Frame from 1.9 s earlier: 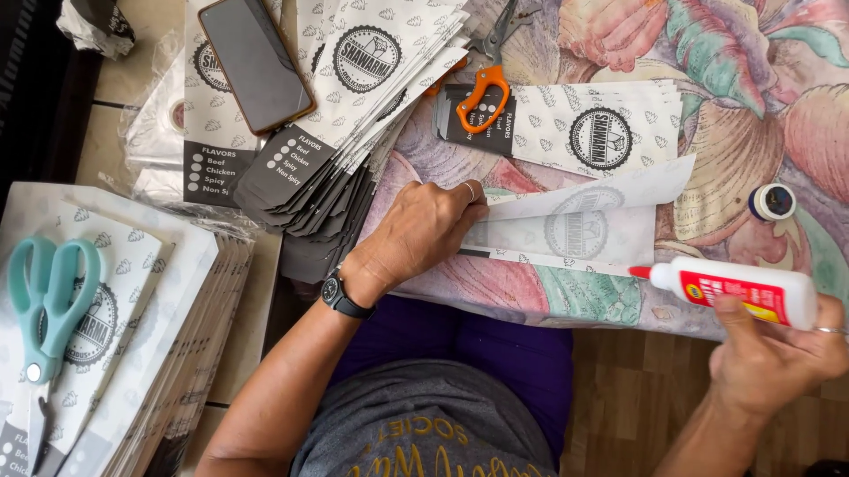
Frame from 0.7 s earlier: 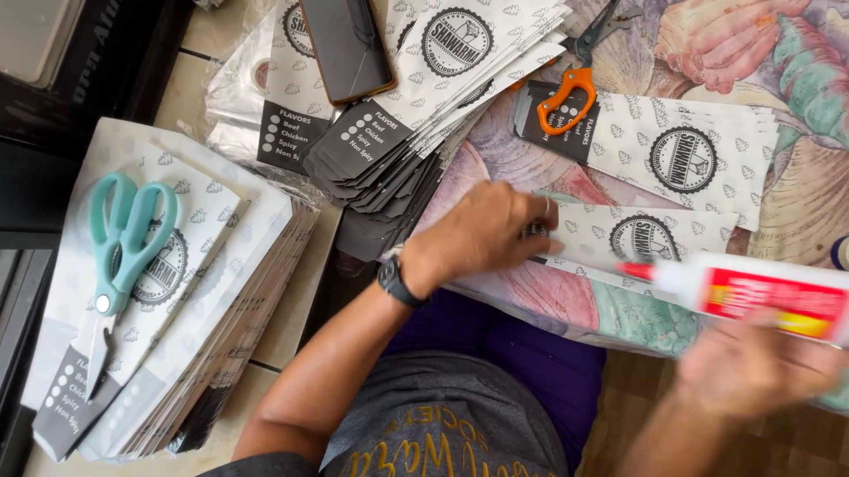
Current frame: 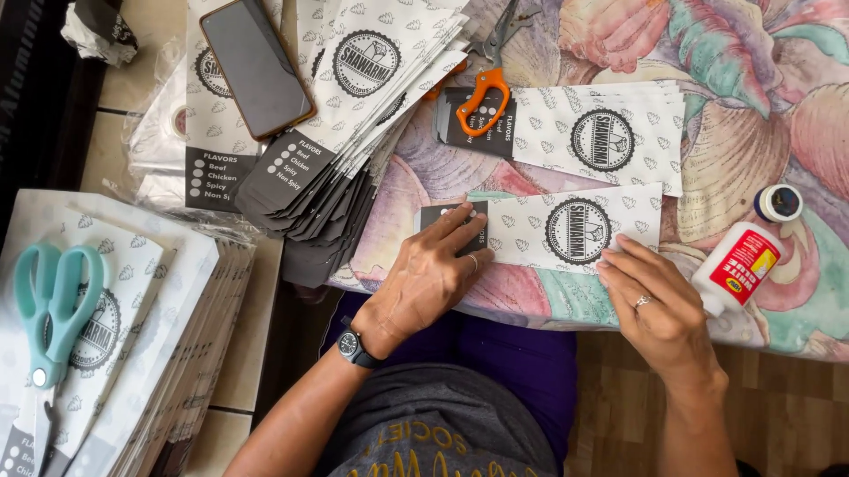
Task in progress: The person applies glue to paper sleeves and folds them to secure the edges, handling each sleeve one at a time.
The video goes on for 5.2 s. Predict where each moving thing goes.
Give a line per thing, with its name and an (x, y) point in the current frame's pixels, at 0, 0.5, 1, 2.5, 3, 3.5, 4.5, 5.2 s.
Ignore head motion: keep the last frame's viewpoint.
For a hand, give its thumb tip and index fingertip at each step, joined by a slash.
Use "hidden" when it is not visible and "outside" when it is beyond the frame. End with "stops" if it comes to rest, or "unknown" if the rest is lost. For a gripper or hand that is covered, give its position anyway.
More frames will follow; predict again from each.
shawarma paper sleeve: (550, 229) (549, 228) (545, 227) (554, 229) (540, 235) (549, 234) (495, 214) (358, 110)
left hand: (481, 256)/(486, 253) (480, 258)/(486, 253) (477, 255)/(485, 250) (516, 254)/(520, 239) (452, 248)/(428, 204) (451, 252)/(428, 201) (431, 218)/(421, 195) (398, 179)/(341, 125)
right hand: (603, 271)/(598, 265) (604, 268)/(600, 267) (601, 262)/(595, 267) (578, 273)/(609, 192) (503, 304)/(540, 205) (556, 279)/(625, 203) (578, 186)/(573, 114) (589, 187)/(567, 171)

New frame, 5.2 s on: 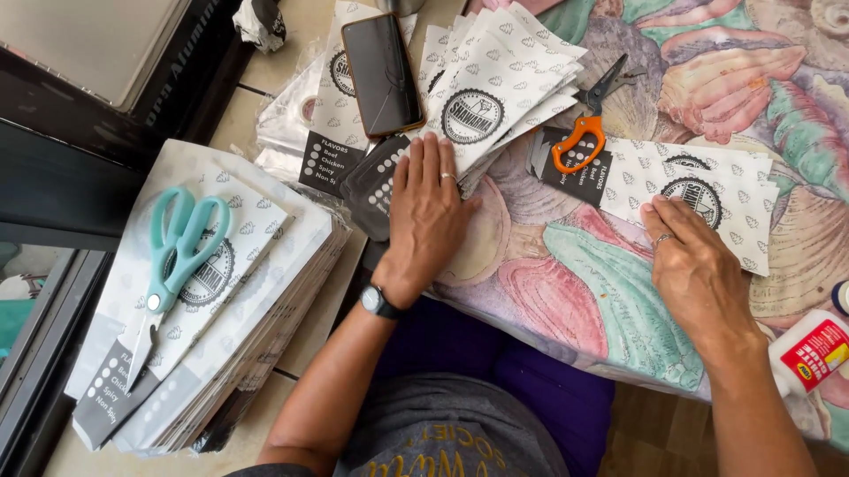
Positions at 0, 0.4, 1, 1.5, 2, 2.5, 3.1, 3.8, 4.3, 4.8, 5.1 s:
white glue bottle: (809, 354) (809, 354) (809, 354) (792, 362) (798, 401) (819, 404) (612, 329) (823, 368) stops
shawarma paper sleeve: (657, 196) (631, 247) (598, 304) (610, 296) (645, 299) (634, 294) (622, 282) (613, 293) (622, 295) stops
left hand: (482, 197)/(446, 139) (482, 212)/(451, 140) (501, 199)/(454, 122) (560, 315)/(571, 290) (574, 278)/(560, 290) (572, 266)/(554, 260) (577, 255)/(553, 255) (566, 310)/(573, 299) (523, 289)/(546, 283) stops
right hand: (663, 240)/(644, 221) (634, 288)/(622, 271) (593, 358)/(601, 322) (775, 366)/(830, 347) (790, 410)/outside (815, 406)/outside (613, 338)/(648, 335) outside (667, 359)/(665, 350) (671, 356)/(668, 358) (669, 353)/(666, 359)

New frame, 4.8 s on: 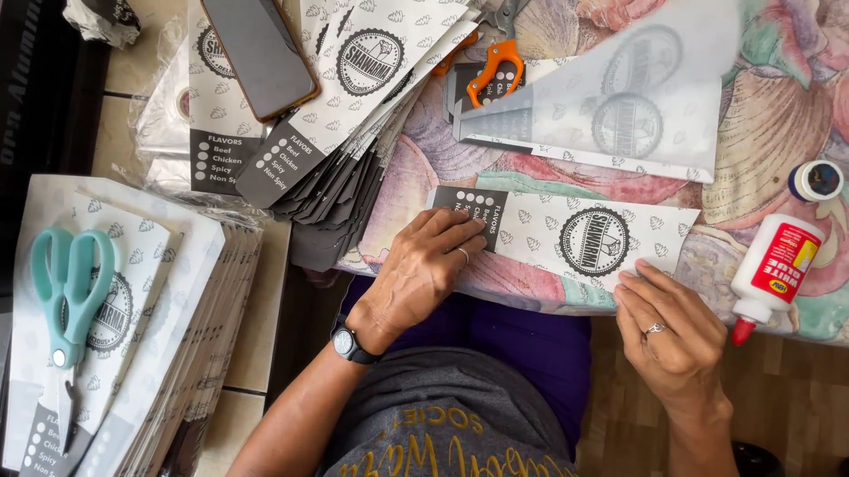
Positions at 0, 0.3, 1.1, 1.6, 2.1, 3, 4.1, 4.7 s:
shawarma paper sleeve: (562, 235) (563, 235) (564, 237) (561, 237) (558, 231) (562, 240) (512, 265) (364, 104)
shawarma paper sleeve: (594, 119) (594, 119) (594, 119) (594, 119) (594, 119) (594, 119) (594, 119) (581, 200)
left hand: (468, 245)/(481, 241) (465, 244)/(481, 241) (481, 257)/(513, 245) (465, 244)/(476, 229) (484, 238)/(498, 231) (445, 232)/(433, 189) (454, 253)/(460, 239) (396, 168)/(331, 115)
right hand: (621, 285)/(617, 288) (619, 282)/(616, 290) (590, 292)/(598, 286) (581, 279)/(635, 203) (581, 277)/(631, 201) (503, 304)/(563, 197) (638, 191)/(638, 126) (620, 253)/(592, 221)

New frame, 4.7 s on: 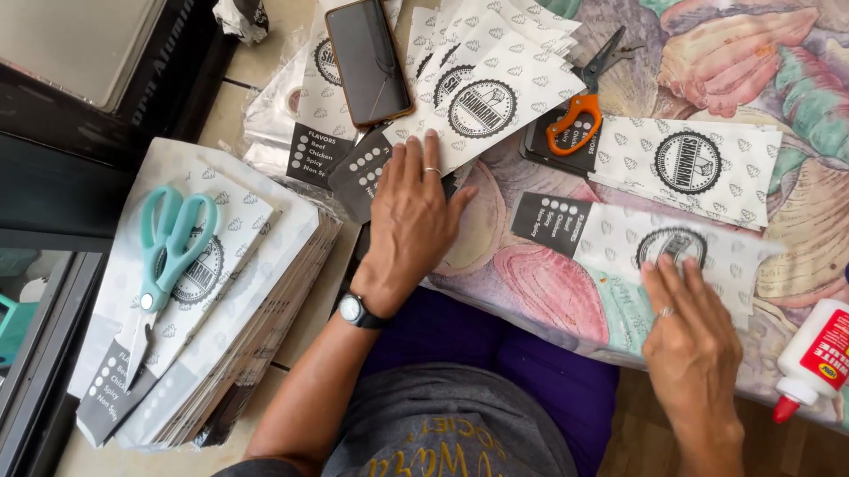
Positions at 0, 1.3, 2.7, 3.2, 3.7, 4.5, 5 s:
white glue bottle: (820, 350) (824, 350) (622, 304) (712, 307) (830, 326) (844, 340) (844, 340)
shawarma paper sleeve: (458, 126) (451, 104) stops
shawarma paper sleeve: (639, 248) (615, 262) (623, 257) (623, 256) (626, 274) (629, 276) (623, 281)
left hand: (476, 187)/(430, 131) (556, 278)/(566, 275) (569, 229)/(559, 232) (571, 240)/(562, 240) (569, 290)/(564, 281) (530, 277)/(544, 278) (555, 310)/(567, 294)
right hand: (672, 305)/(649, 270) (811, 357)/(836, 349) (604, 309)/(652, 311) (697, 317)/(773, 287) (832, 342)/(807, 343) (677, 330)/(674, 329) (606, 296)/(604, 282)

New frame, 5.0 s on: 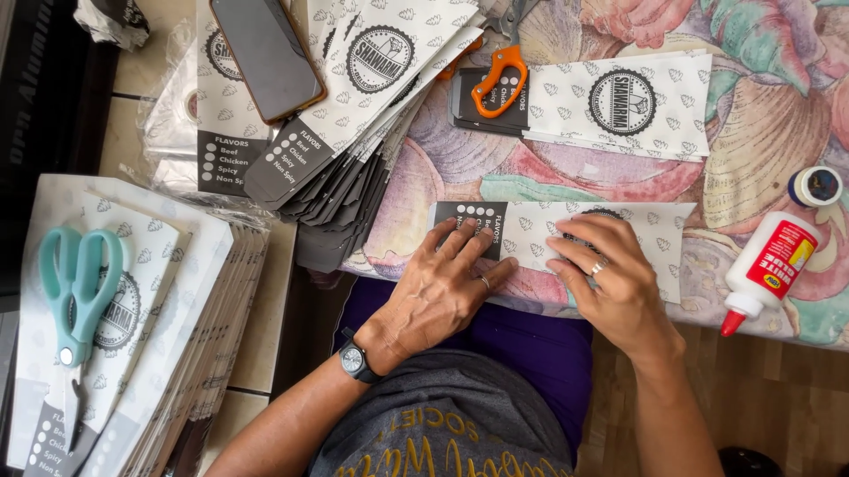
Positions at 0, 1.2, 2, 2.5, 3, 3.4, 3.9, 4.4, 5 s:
white glue bottle: (771, 264) (771, 264) (771, 264) (771, 264) (771, 264) (771, 264) (771, 264) (816, 293) (763, 309)
shawarma paper sleeve: (560, 241) (555, 239) (566, 239) (549, 287) (357, 76) (358, 75) (350, 71) stops
shawarma paper sleeve: (586, 101) (586, 101) (586, 101) (586, 101) (585, 105) (595, 139) (550, 236) (562, 238) (576, 236)
left hand: (501, 281)/(511, 263) (447, 235)/(429, 194) (460, 248)/(433, 193) (507, 290)/(540, 263) (347, 124)/(325, 130) (393, 149)/(338, 108) (478, 209)/(463, 183) (496, 246)/(506, 239) (506, 211)/(491, 208)
right hand: (551, 258)/(546, 244) (571, 285)/(626, 194) (525, 349)/(574, 254) (670, 235)/(701, 180) (625, 172)/(606, 131) (641, 193)/(613, 171) (716, 289)/(696, 257) (794, 312)/(847, 283) (741, 309)/(815, 318)

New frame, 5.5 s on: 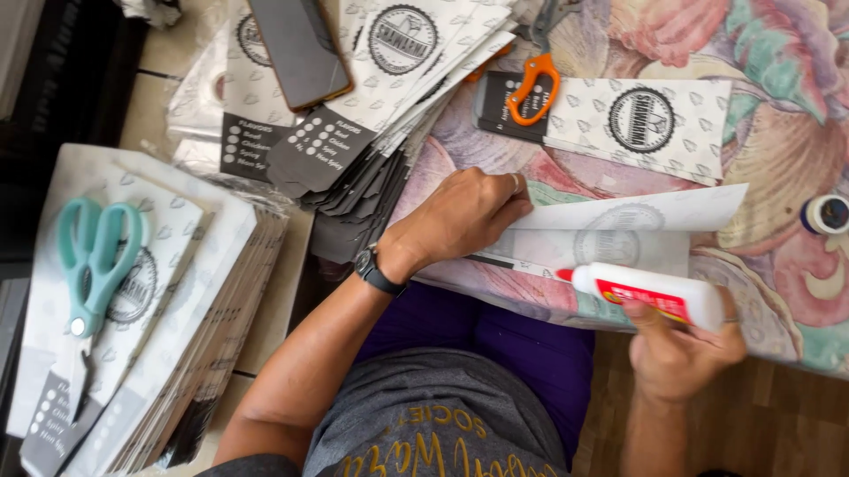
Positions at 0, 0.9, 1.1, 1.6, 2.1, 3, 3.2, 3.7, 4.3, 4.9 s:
white glue bottle: (647, 294) (784, 290) (777, 279) stops
shawarma paper sleeve: (590, 235) (581, 239) (578, 238) (556, 239) (555, 237) (555, 240) (554, 241) (553, 238) (551, 237) (551, 245)
left hand: (527, 205)/(508, 209) (529, 261)/(512, 255) (521, 263)/(509, 269) (490, 261)/(495, 256) (464, 259)/(475, 250) (474, 269)/(491, 257) (473, 274)/(491, 258) (459, 271)/(472, 254) (509, 252)/(511, 240) (460, 250)/(436, 201)
right hand: (633, 293)/(670, 307) (812, 281)/(815, 286) (800, 278)/(833, 278) (623, 294)/(624, 285) (622, 292)/(623, 289) (633, 289)/(601, 288) (631, 295)/(601, 290) (582, 279)/(620, 203) (581, 285)/(625, 203) (502, 307)/(550, 199)

